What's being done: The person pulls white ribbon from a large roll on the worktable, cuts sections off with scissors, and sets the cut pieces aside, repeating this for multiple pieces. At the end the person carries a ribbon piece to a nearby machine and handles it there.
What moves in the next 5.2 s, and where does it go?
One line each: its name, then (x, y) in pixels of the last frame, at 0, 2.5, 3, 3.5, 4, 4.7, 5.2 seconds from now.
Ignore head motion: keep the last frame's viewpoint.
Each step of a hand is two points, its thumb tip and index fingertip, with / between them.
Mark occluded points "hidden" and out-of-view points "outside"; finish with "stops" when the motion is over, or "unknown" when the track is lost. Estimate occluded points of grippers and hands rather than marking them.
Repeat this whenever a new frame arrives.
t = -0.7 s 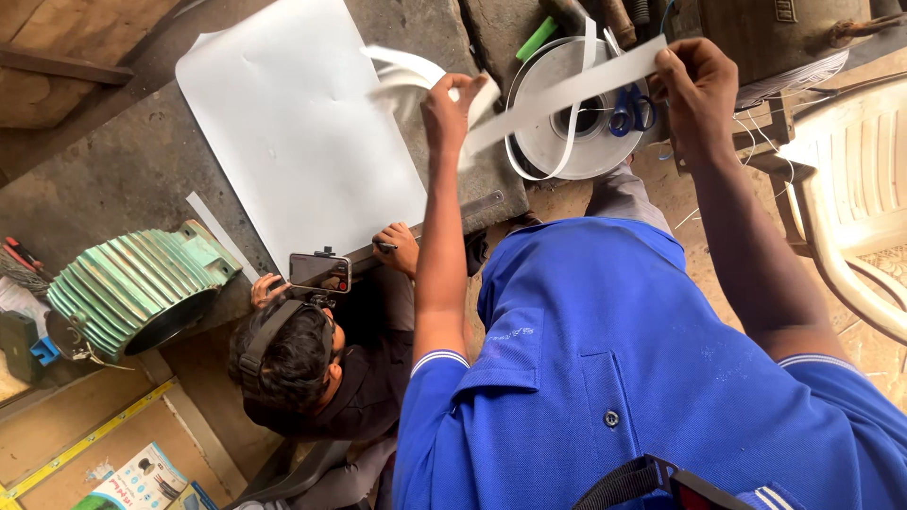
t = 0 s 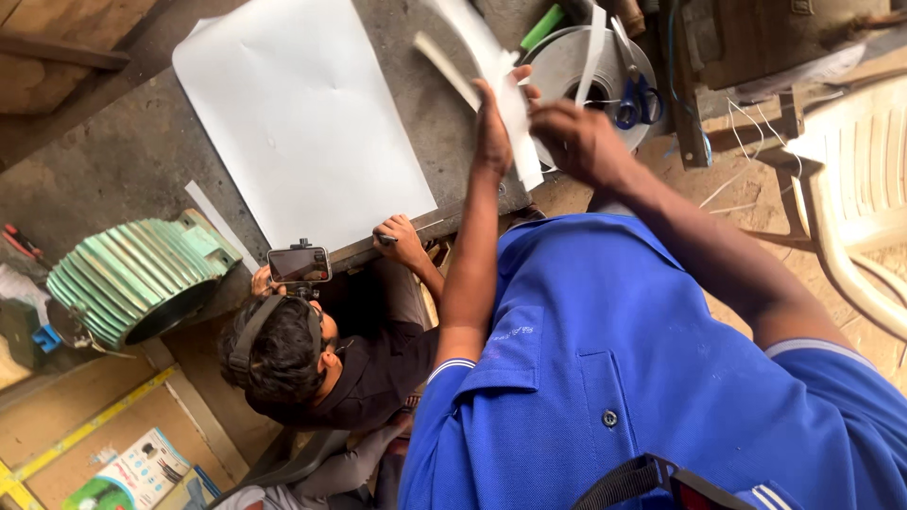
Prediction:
white ribbon strips bunch: (502, 92) (600, 127) (596, 130) (626, 113) (680, 91) (781, 127) (749, 52)
left hand: (491, 72)/(527, 63) outside/(607, 5) outside outside outside outside outside
right hand: (544, 137)/(530, 129) (588, 205)/(564, 207) (559, 189)/(540, 190) (575, 171)/(560, 160) (619, 129)/(594, 121) (707, 130)/(687, 129) (642, 157)/(650, 132)

